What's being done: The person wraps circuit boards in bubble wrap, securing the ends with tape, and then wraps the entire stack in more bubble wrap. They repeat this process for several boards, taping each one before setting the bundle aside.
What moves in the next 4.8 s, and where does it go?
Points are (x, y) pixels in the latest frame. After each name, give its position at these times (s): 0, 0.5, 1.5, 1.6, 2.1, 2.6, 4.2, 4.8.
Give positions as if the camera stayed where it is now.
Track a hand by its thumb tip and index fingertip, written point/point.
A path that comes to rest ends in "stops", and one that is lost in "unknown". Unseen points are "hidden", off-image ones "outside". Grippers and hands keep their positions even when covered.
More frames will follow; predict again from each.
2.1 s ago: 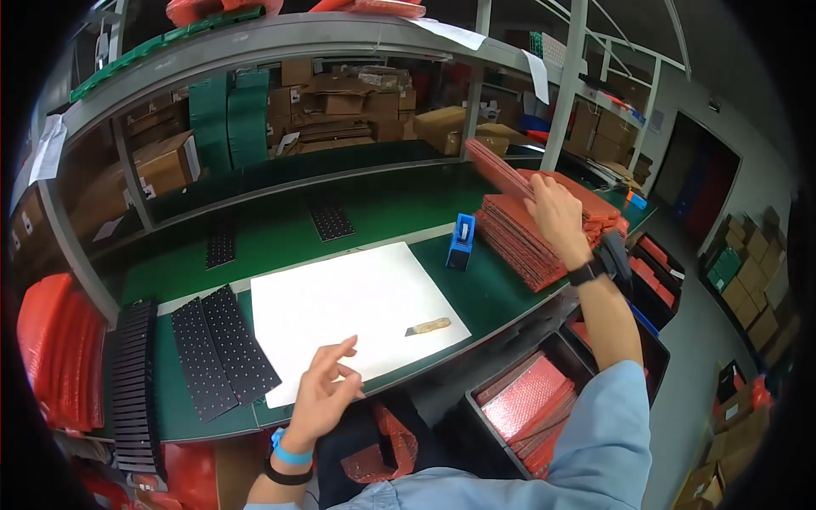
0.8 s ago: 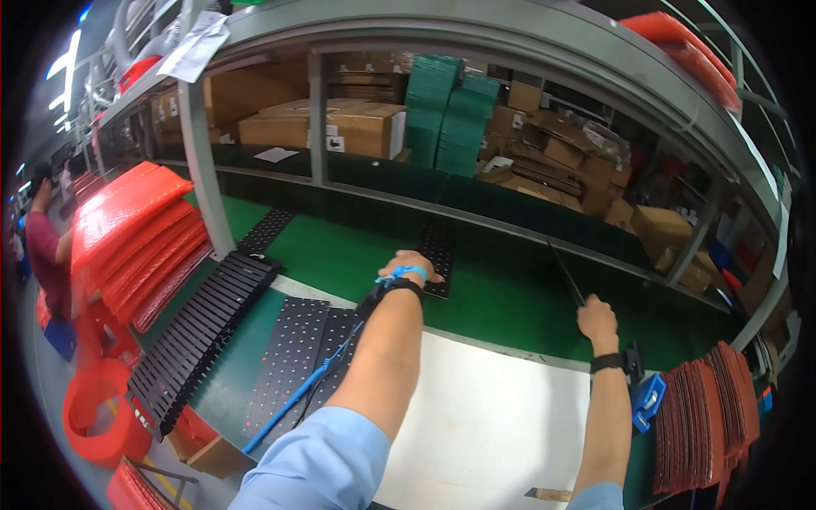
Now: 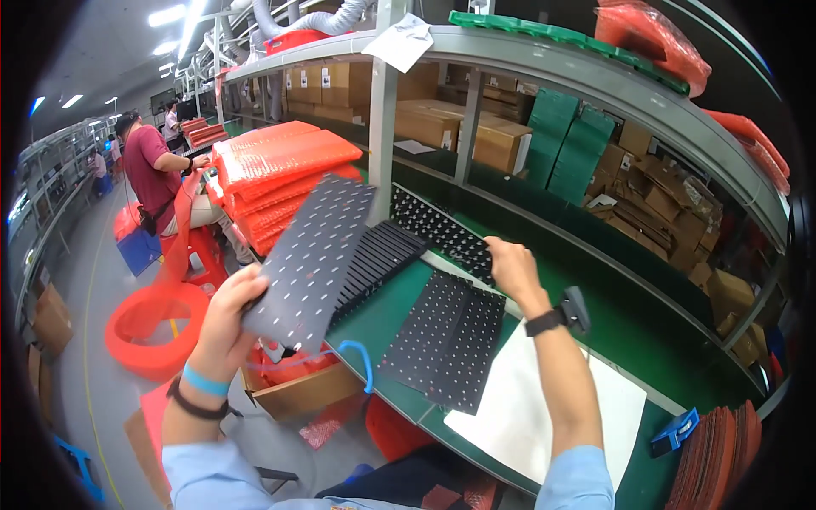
black circuit board: (441, 233) (410, 227) (424, 221) stops
black circuit board: (312, 261) (310, 273) (389, 222) (389, 221) (398, 229) stops
black circuit board: (448, 214) (448, 214) (448, 214) (448, 214) (482, 228) (512, 243) (397, 241) (397, 241)
long red bubble wrap strip: (462, 495) (462, 495) (462, 495) (462, 495) (462, 495) (462, 495) (462, 495) outside
left hand: (261, 276)/(274, 275) (279, 297)/(288, 301) (375, 346)/(377, 329) (373, 344)/(374, 330) (381, 353)/(379, 335) (385, 354)/(380, 338) (375, 343)/(375, 332) (446, 497)/(467, 487)
right hand: (497, 249)/(487, 243) (456, 234)/(452, 231) (428, 230)/(424, 228) (426, 225)/(423, 222) (467, 247)/(489, 242) (529, 240)/(532, 233) (471, 506)/(464, 479) outside

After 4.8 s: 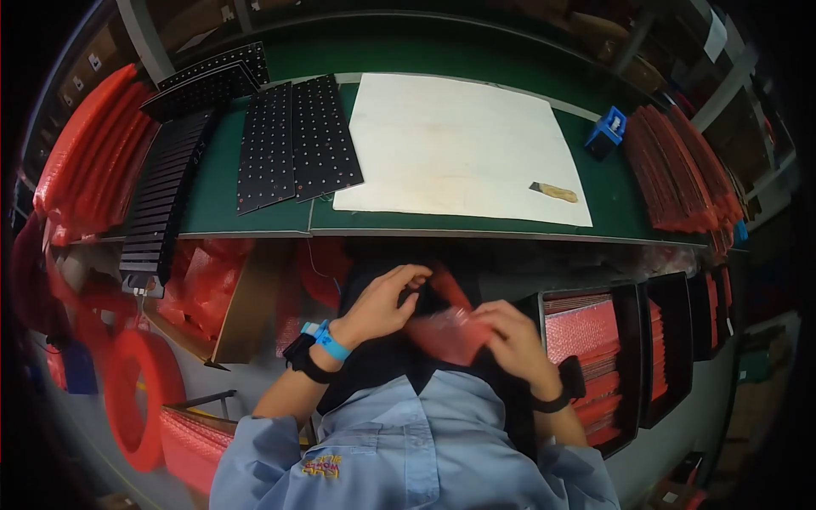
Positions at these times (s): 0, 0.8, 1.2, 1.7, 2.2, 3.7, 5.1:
black circuit board: (267, 147) (267, 147) (267, 147) (267, 147) (267, 147) (267, 147) (450, 129)
long red bubble wrap strip: (449, 329) (498, 176) (513, 297) (407, 271) (388, 276) (445, 174) (460, 224)
left hand: (417, 301)/(427, 276) (455, 194)/(438, 124) (415, 347)/(452, 303) (425, 300)/(408, 248) (393, 308)/(382, 188) (425, 255)/(427, 230) (443, 272)/(443, 245)
right hand: (481, 338)/(477, 319) (467, 258)/(480, 219) (434, 318)/(404, 350) (436, 323)/(440, 284) (462, 333)/(419, 309) (375, 76)/(376, 64) (428, 127)/(443, 107)

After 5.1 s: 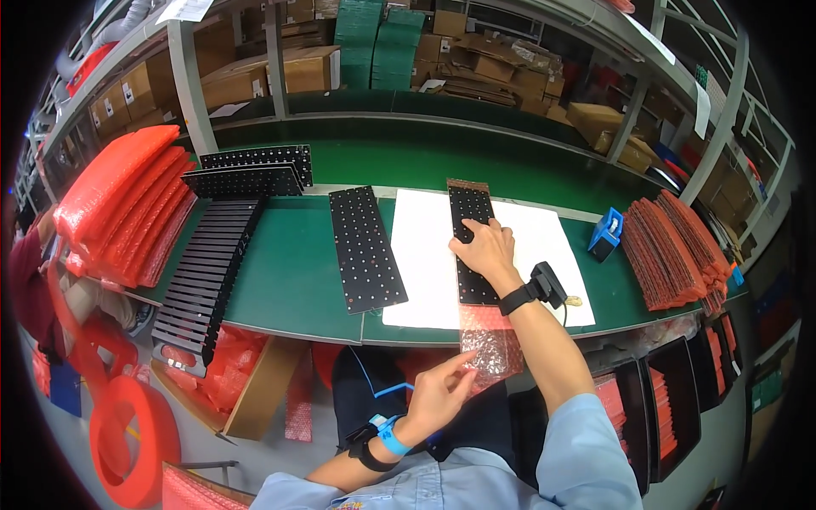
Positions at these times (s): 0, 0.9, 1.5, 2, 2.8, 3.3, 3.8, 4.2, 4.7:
black circuit board: (477, 246) (480, 242) (482, 246) (477, 250) (492, 195) (493, 246) (471, 239) (471, 239) hidden
black circuit board: (366, 249) (366, 249) (366, 249) (366, 249) (366, 249) (366, 249) (366, 249) (361, 250) (473, 249)
long red bubble wrap strip: (487, 331) (482, 338) (481, 342) (478, 339) (476, 307) (477, 320) (474, 317) (480, 288) (479, 335)
left hand: (472, 372)/(472, 349) (468, 372)/(476, 343) (474, 369)/(454, 318) (470, 363)/(466, 328) (467, 356)/(445, 316) (462, 373)/(469, 364) (468, 391)/(474, 380) (468, 398)/(474, 389) (471, 396)/(477, 389)
right hand: (455, 242)/(467, 221) (474, 191)/(477, 192) (467, 200)/(469, 198) (462, 202)/(465, 199) (500, 129)/(495, 124) (497, 308)/(497, 305) (444, 280)/(436, 261) (340, 244)/(356, 222) (448, 241)/(462, 222)

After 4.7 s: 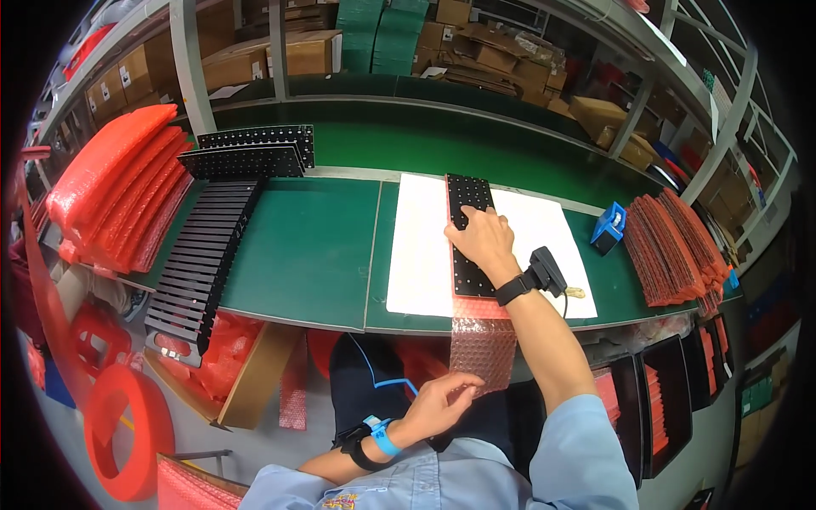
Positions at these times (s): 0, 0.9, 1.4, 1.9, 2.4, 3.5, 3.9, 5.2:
black circuit board: (241, 162) (241, 162) (241, 162) (241, 162) (241, 162) (243, 153) (468, 220) (470, 215)
black circuit board: (476, 237) (469, 239) (469, 211) (467, 234) (462, 235) hidden hidden hidden
long red bubble wrap strip: (483, 325) (489, 320) (491, 310) (464, 293) (460, 308) (450, 297) (450, 297) (475, 326)
left hand: (473, 387)/(479, 380) (488, 337)/(483, 298) (487, 334)/(479, 302) (464, 345)/(469, 321) (435, 376)/(440, 362) (424, 387)/(441, 379) (414, 306)/(420, 281) (461, 314)/(474, 288)
right hand: (452, 228)/(466, 210) (466, 194)/(466, 184) (479, 146)/(479, 134) (475, 280)/(466, 264) (466, 299)/(456, 271) (256, 134)/(260, 130) (499, 216)/(499, 221) (470, 161)/(464, 140)

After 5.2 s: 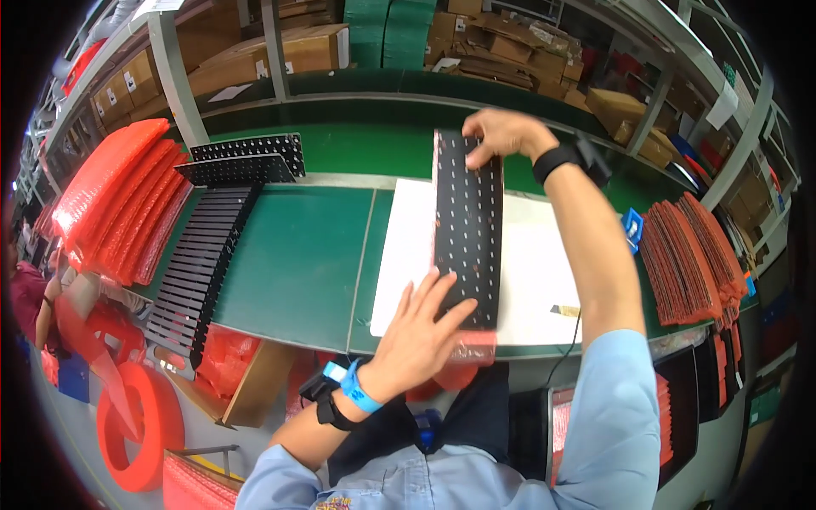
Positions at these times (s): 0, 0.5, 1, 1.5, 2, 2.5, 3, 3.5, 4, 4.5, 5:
black circuit board: (236, 171) (236, 171) (236, 171) (236, 171) (236, 171) (236, 171) (229, 174) (271, 136) (496, 234) (498, 237) (496, 242)
black circuit board: (468, 229) (485, 210) (451, 315) (478, 239) (478, 229) (494, 234) hidden hidden hidden hidden hidden
long red bubble wrap strip: (469, 348) (465, 305) (450, 360) (448, 347) (465, 326) (474, 333) (480, 335) (478, 327) (483, 334) (483, 334) (478, 338)
left hand: (453, 337)/(468, 311) (441, 372)/(454, 360) (412, 446)/(442, 442) (364, 500)/(375, 501) (449, 393)/(451, 382) (436, 429)/(455, 421) (457, 410)/(459, 396) (463, 404)/(467, 398) (463, 393)/(464, 390) (460, 399)/(459, 395) (436, 366)/(435, 345)
right hand: (472, 166)/(467, 142) (507, 161)/(522, 135) (464, 303)/(469, 309) (477, 259)/(476, 258) (483, 248)/(474, 243) (478, 282)/(487, 261) (280, 187)/(282, 169) (292, 120)/(295, 111) (521, 231)/(523, 230) (509, 199)/(528, 183) (479, 196)/(491, 173)

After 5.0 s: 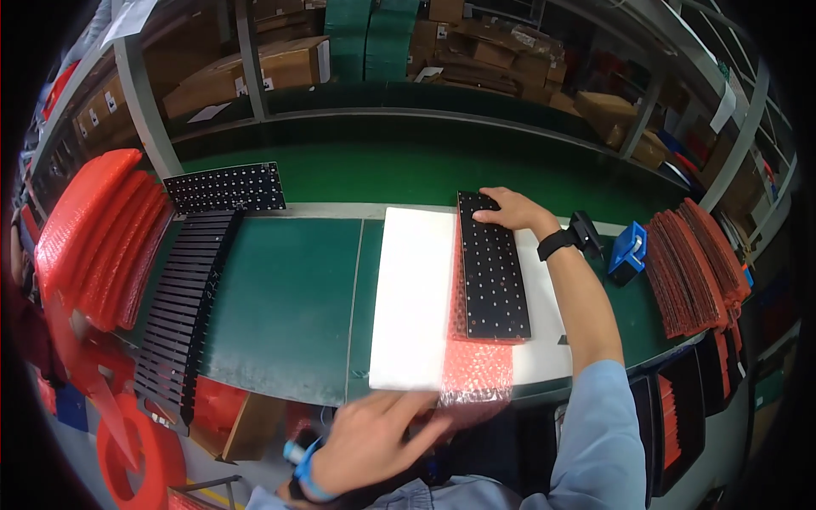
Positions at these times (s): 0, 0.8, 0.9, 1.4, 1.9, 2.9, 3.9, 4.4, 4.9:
black circuit board: (226, 190) (226, 190) (226, 190) (226, 190) (226, 190) (293, 155) (450, 277) (458, 267) (463, 270)
black circuit board: (492, 266) (494, 256) (498, 251) (458, 267) (454, 286) (429, 291) hidden hidden hidden
long red bubble wrap strip: (478, 367) (472, 367) (475, 368) (466, 338) (457, 380) (453, 380) (453, 380) (458, 394) (462, 351)
left hand: (441, 417)/(439, 396) (467, 338)/(472, 325) (469, 339)/(474, 326) (459, 384)/(465, 371) (435, 472)/(444, 469) (357, 430)/(358, 418) (457, 319)/(438, 269) (457, 333)/(444, 279) (446, 375)/(452, 356)
right hand: (472, 219)/(482, 192) (481, 189)/(484, 167) (487, 183)/(486, 161) (479, 259)/(469, 246) (449, 364)/(447, 319) (319, 150)/(318, 123) (458, 216)/(480, 180) (451, 202)/(452, 184) (472, 234)/(492, 200)

